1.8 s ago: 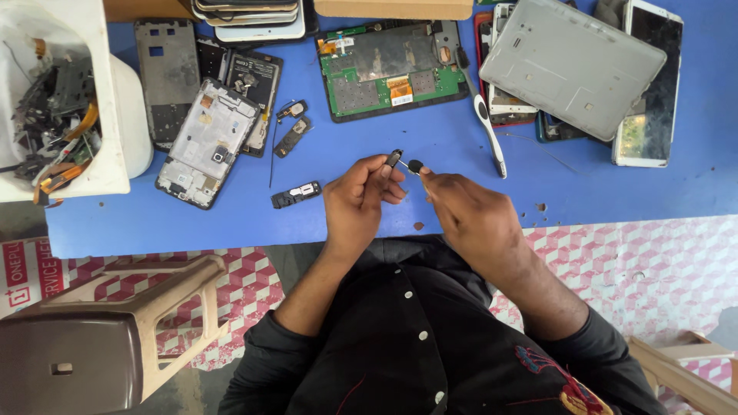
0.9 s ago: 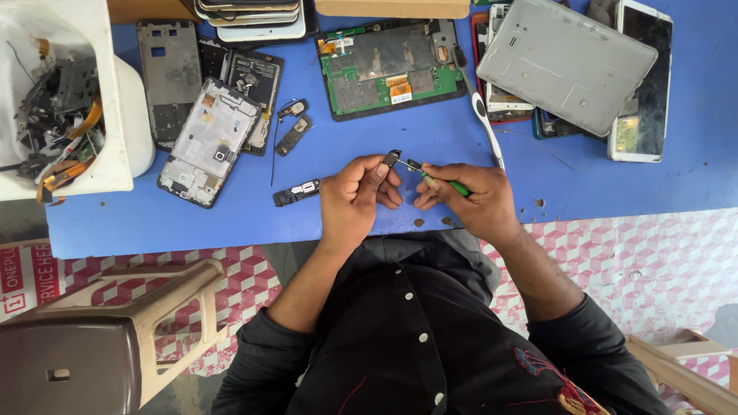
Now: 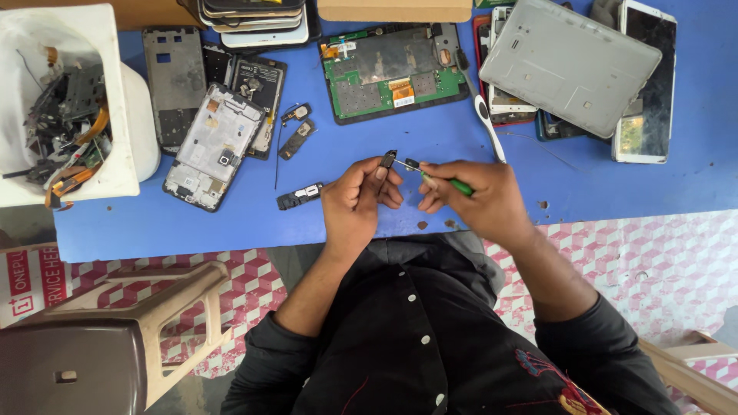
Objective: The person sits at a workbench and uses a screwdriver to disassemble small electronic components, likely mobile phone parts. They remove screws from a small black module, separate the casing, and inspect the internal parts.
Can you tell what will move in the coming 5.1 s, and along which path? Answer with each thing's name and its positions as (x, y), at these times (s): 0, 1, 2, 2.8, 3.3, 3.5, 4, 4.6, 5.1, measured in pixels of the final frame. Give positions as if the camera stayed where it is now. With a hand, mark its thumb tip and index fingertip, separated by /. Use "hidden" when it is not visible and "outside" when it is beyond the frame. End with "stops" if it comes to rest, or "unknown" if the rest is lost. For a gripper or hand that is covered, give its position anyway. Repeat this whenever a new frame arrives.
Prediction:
green and black screwdriver: (447, 181) (436, 202) (405, 187) (445, 158) (460, 144) (463, 170) (475, 187) (485, 184) (485, 175)
black speaker module with silver plate: (386, 165) (381, 162) (381, 152) (391, 164) (381, 178) stops
left hand: (383, 169)/(392, 164) (371, 164)/(383, 151) (382, 170)/(387, 150) (386, 180)/(384, 159) (383, 191)/(363, 175) (366, 210)/(354, 193) (274, 221)/(258, 208) (278, 199)/(269, 190) (264, 198)/(254, 179)
right hand: (431, 182)/(421, 169) (426, 198)/(419, 181) (403, 190)/(402, 171) (442, 160)/(447, 136) (458, 153)/(464, 133) (457, 178)/(455, 167) (469, 190)/(466, 177) (481, 192)/(465, 182) (479, 179)/(474, 171)

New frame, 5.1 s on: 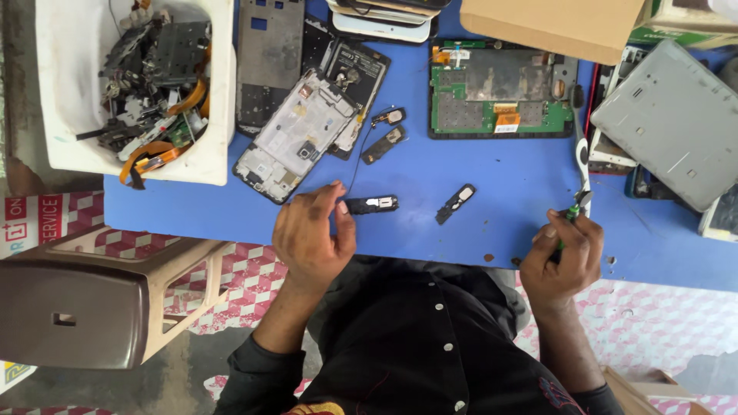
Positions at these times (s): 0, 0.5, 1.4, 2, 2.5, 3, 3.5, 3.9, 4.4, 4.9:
green and black screwdriver: (567, 222) (572, 220) (531, 194) (552, 184) (551, 218) (536, 227) (548, 225) (555, 231) (535, 240) (550, 224)
black speaker module with silver plate: (455, 204) (455, 204) (455, 204) (455, 204) (457, 207) (452, 206) (463, 208) (476, 191) (470, 180) (473, 186)
black speaker module with white markings: (371, 204) (371, 204) (377, 205) (390, 194) stops
left hand: (338, 201)/(335, 182) (357, 219)/(340, 185) (365, 226)/(350, 191) (384, 216)/(373, 186) (461, 237)/(454, 209) (452, 229)/(442, 217) (457, 222)/(455, 210) (472, 213)/(472, 188) (476, 204)/(484, 173) (480, 208)/(492, 167)
right hand: (559, 224)/(556, 215) (559, 221)/(558, 214) (517, 201)/(517, 195) (535, 199)/(538, 189) (549, 219)/(562, 203) (530, 222)/(521, 215) (557, 225)/(535, 200) (558, 230)/(538, 208) (526, 229)/(521, 213) (550, 221)/(534, 204)

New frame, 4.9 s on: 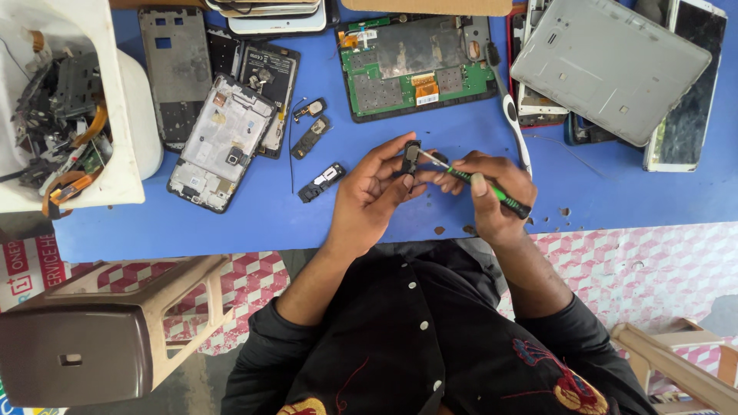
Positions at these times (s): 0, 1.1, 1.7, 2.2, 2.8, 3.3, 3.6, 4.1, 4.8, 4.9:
green and black screwdriver: (475, 182) (471, 197) (471, 199) (457, 208) (454, 208) (447, 218) (443, 221) (468, 219) (445, 227) (448, 218)
black speaker module with silver plate: (409, 159) (402, 162) (402, 160) (402, 158) (399, 156) (404, 153) (401, 151) (406, 162) (395, 184) (395, 183)
left hand: (409, 179)/(412, 136) (392, 175)/(406, 153) (394, 173)/(404, 151) (392, 173)/(403, 149) (392, 172)/(398, 155) (399, 172)/(410, 145) (400, 173)/(407, 153) (406, 187)/(397, 158) (404, 212)/(385, 180) (405, 212)/(386, 178)
right hand: (471, 178)/(459, 165) (464, 191)/(451, 177) (462, 191)/(455, 177) (437, 201)/(435, 187) (442, 198)/(442, 184) (435, 202)/(430, 188) (433, 203)/(425, 189) (454, 199)/(451, 183) (431, 215)/(429, 202) (432, 207)/(428, 194)

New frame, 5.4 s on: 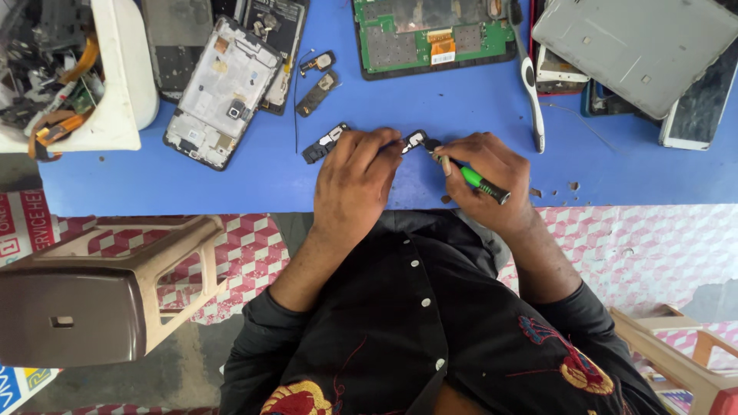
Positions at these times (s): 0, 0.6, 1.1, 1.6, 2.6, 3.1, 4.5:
green and black screwdriver: (465, 172) (475, 175) (476, 175) (467, 172) (442, 162) (431, 172) (429, 168)
left hand: (398, 160)/(400, 144) (393, 163)/(401, 146) (395, 164)/(406, 147) (398, 165)/(405, 150) (401, 168)/(407, 156) (403, 170)/(408, 157) (404, 176)/(410, 159)
right hand: (444, 160)/(443, 150) (449, 160)/(452, 156) (449, 159)/(450, 159) (436, 162)/(441, 145) (456, 140)/(415, 169) (435, 227)/(406, 222) (445, 218)/(411, 219)

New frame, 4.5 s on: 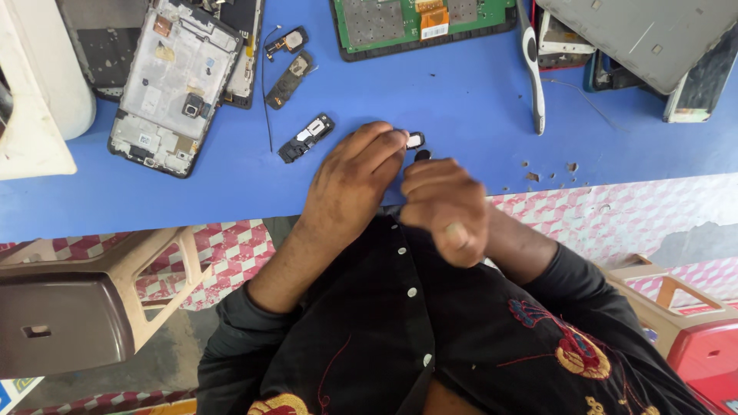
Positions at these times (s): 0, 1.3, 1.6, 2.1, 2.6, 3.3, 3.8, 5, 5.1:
green and black screwdriver: (426, 166) (507, 151) (490, 154) (509, 135) (509, 134) (505, 136) stops
black speaker module with silver plate: (409, 141) (417, 149) (416, 149) (402, 155) (315, 137) (293, 76) (312, 79) (313, 96) hidden
small black speaker module with gold contacts: (286, 43) (286, 43) (286, 43) (286, 43) (286, 43) (286, 43) (286, 43) (319, 80) (314, 72)
left hand: (395, 168)/(400, 150) (409, 166)/(404, 148) (410, 166)/(399, 143) (395, 159)/(380, 155) (332, 149)/(301, 137) (299, 94)/(269, 59) (310, 92)/(281, 50) (319, 106)/(298, 82) (317, 98)/(297, 77)
right hand: (447, 225)/(406, 220) (563, 147)/(507, 138) (507, 132)/(483, 144) (544, 109)/(505, 129) (544, 110)/(504, 129) (538, 109)/(499, 129) (538, 109)/(501, 127) (534, 109)/(497, 122) (535, 109)/(498, 122)

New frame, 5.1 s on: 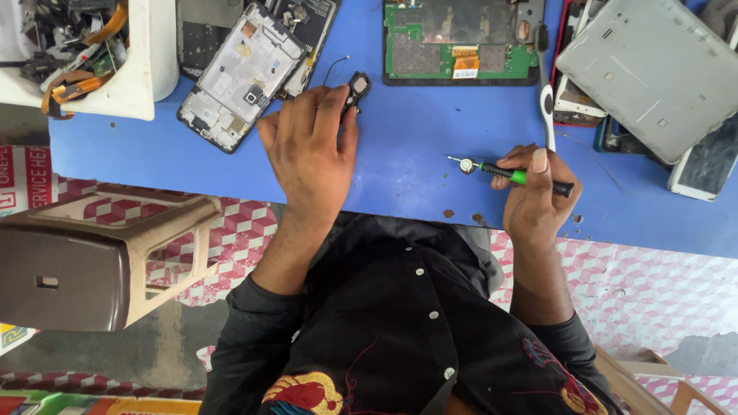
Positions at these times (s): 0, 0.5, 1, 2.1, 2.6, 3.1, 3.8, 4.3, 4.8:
green and black screwdriver: (511, 174) (510, 175) (521, 147) (498, 157) (507, 160) (508, 164) (503, 151) stops
small black speaker module with gold contacts: (356, 89) (345, 91) (395, 135) (448, 172) (454, 181) (456, 191) (442, 175) stops
left hand: (354, 111)/(341, 89) (349, 116)/(331, 99) (378, 155)/(372, 138) (346, 147)/(332, 131) (376, 156)/(362, 138) (449, 190)/(459, 160) (437, 182)/(441, 162) stops
right hand: (544, 155)/(510, 164) (541, 156)/(508, 165) (502, 166)/(493, 153) (462, 173)/(473, 163) (470, 182)/(481, 172) (470, 192)/(483, 179) (458, 182)/(476, 165) (456, 178)/(473, 166) (446, 184)/(470, 170)

